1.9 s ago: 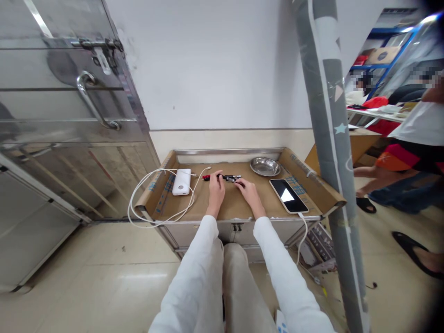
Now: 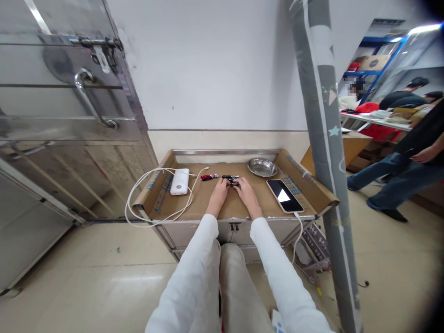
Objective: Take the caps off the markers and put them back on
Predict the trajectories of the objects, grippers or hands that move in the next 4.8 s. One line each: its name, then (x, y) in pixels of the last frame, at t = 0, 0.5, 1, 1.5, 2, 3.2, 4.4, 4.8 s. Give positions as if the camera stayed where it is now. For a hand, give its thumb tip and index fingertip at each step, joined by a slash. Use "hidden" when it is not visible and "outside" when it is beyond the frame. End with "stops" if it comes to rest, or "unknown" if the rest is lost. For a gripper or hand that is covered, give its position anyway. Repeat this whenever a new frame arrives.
black marker: (210, 179) (211, 178) (211, 179) (232, 180) (228, 180) (228, 180) (230, 184) (231, 185)
left hand: (228, 186)/(231, 185) (216, 182)/(218, 177) (214, 182)/(215, 179) (233, 182)/(233, 177) (223, 177)/(222, 172) (220, 177)/(221, 174) (225, 187)/(229, 186) (230, 189)/(231, 189)

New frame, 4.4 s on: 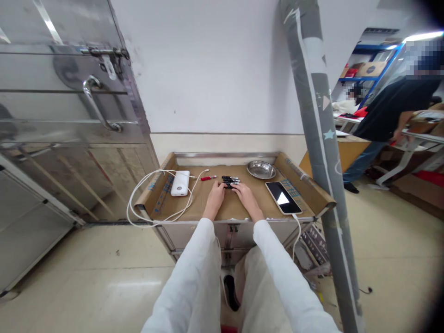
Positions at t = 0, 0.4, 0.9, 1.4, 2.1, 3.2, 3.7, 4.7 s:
red marker: (209, 179) (209, 179) (209, 179) (208, 179) (228, 185) (221, 181) (230, 190) (231, 189)
left hand: (225, 189)/(228, 188) (229, 190)/(231, 191) (225, 186)/(226, 186) (214, 184)/(215, 180) (232, 188)/(231, 185) (218, 179)/(217, 177) (229, 191)/(230, 191) (226, 189)/(227, 190)

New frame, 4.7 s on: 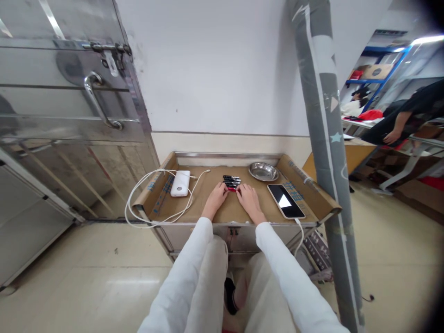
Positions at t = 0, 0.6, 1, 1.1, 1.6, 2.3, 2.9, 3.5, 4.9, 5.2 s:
left hand: (227, 191)/(228, 192) (213, 187)/(212, 183) (215, 188)/(212, 180) (215, 188)/(213, 180) (214, 189)/(215, 184) (230, 193)/(229, 193) (229, 184)/(229, 183) (228, 185)/(228, 185) (230, 190)/(232, 187) (230, 191)/(233, 189)
right hand: (239, 191)/(238, 191) (246, 191)/(248, 183) unknown

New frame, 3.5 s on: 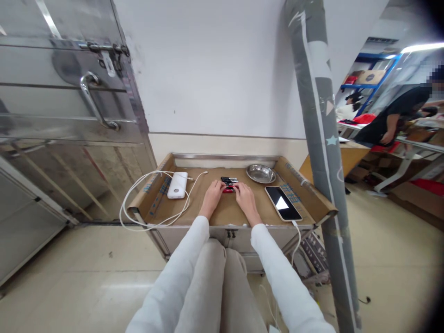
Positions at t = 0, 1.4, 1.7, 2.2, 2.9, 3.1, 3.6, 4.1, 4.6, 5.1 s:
red marker: (229, 191) (230, 191) (229, 191) (229, 192) (232, 188) (232, 187) (230, 188) (212, 184) (208, 185) (208, 185)
left hand: (225, 187)/(225, 187) (228, 192)/(230, 190) (228, 193)/(230, 191) (230, 194)/(230, 192) (227, 191)/(229, 188) (228, 191)/(229, 188) (228, 191)/(230, 187) (217, 184)/(217, 185) (218, 187)/(221, 185) (225, 191)/(227, 191)
right hand: (236, 187)/(233, 187) (235, 190)/(229, 189) (233, 191)/(228, 190) (235, 189)/(229, 189) (244, 185)/(239, 182) (244, 186)/(239, 181) (238, 188)/(233, 179) (238, 192)/(229, 182) stops

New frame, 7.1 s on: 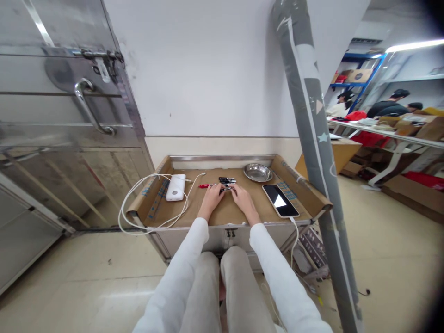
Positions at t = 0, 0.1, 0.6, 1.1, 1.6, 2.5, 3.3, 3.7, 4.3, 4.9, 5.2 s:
black marker: (226, 188) (226, 188) (210, 188) stops
black marker: (227, 185) (227, 185) (227, 185) (227, 185) (228, 185) (228, 187) (228, 190) (211, 188) stops
left hand: (224, 191)/(225, 189) (224, 191)/(225, 189) (208, 190)/(210, 189) (213, 189)/(217, 188) (225, 189)/(225, 189) (227, 188)/(229, 186) (227, 190)/(226, 190) (217, 189)/(217, 189) (220, 190)/(223, 187) (223, 187)/(227, 188) (223, 187)/(227, 188)

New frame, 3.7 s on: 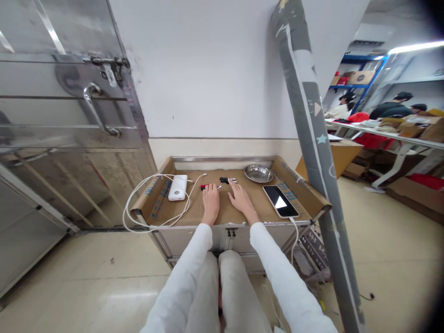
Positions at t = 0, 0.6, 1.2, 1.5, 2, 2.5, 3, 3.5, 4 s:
black marker: (228, 182) (228, 182) (228, 182) (228, 182) (229, 183) (232, 189) (227, 185) (210, 190) (209, 190)
left hand: (218, 189)/(218, 189) (220, 190)/(224, 188) (224, 187)/(228, 188) (224, 187)/(227, 188) (226, 188)/(230, 187) (234, 191)/(233, 188) (226, 188)/(225, 186) (214, 188)/(213, 188) (215, 190)/(214, 188)
right hand: (230, 193)/(229, 179) (232, 189)/(228, 182) (234, 188)/(232, 185) (234, 188)/(232, 188) (235, 189)/(233, 187) (237, 185)/(236, 184) (236, 186)/(233, 184) (230, 190)/(228, 179) (229, 185)/(226, 182)

